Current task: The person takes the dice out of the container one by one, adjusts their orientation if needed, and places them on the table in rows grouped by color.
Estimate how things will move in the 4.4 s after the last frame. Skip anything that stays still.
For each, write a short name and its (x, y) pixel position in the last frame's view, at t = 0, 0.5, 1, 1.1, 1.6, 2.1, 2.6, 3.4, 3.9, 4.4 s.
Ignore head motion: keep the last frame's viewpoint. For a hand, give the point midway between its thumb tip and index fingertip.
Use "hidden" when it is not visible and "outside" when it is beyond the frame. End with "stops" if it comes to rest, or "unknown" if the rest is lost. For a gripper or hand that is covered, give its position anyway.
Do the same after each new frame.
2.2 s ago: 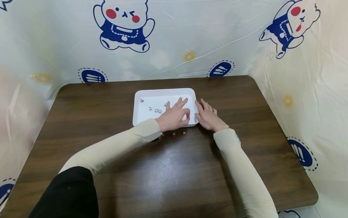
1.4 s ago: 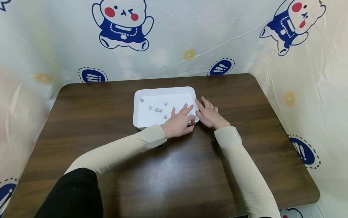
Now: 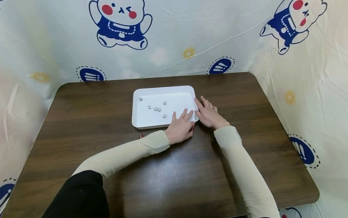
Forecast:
left hand: (187, 131) (187, 129) (188, 128) (188, 128) (188, 128) (182, 118) (129, 102) (126, 111) (130, 117) unknown

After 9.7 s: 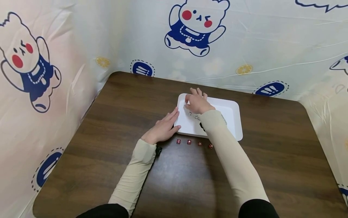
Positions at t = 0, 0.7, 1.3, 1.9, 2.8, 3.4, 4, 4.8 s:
white die: (185, 104) (188, 104) (187, 104) (190, 105) (188, 117) (185, 131) (181, 143) (181, 148)
right hand: (180, 105) (182, 105) (182, 105) (186, 107) (185, 118) (182, 133) (178, 146) (177, 149)

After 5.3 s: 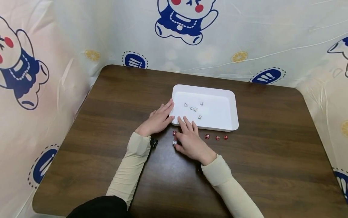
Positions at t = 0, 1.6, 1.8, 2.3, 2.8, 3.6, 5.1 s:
right hand: (171, 144) (170, 146) (170, 146) (169, 146) (169, 146) (174, 136) (202, 101)

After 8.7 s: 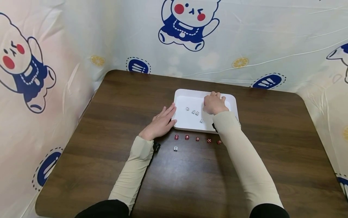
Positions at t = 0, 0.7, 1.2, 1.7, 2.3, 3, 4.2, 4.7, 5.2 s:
white die: hidden (204, 104) (204, 103) (204, 102) (204, 102) (203, 104) (200, 110) (198, 116) (197, 122)
right hand: (201, 107) (200, 106) (199, 105) (199, 105) (198, 105) (197, 107) (195, 112) (194, 117) (192, 124)

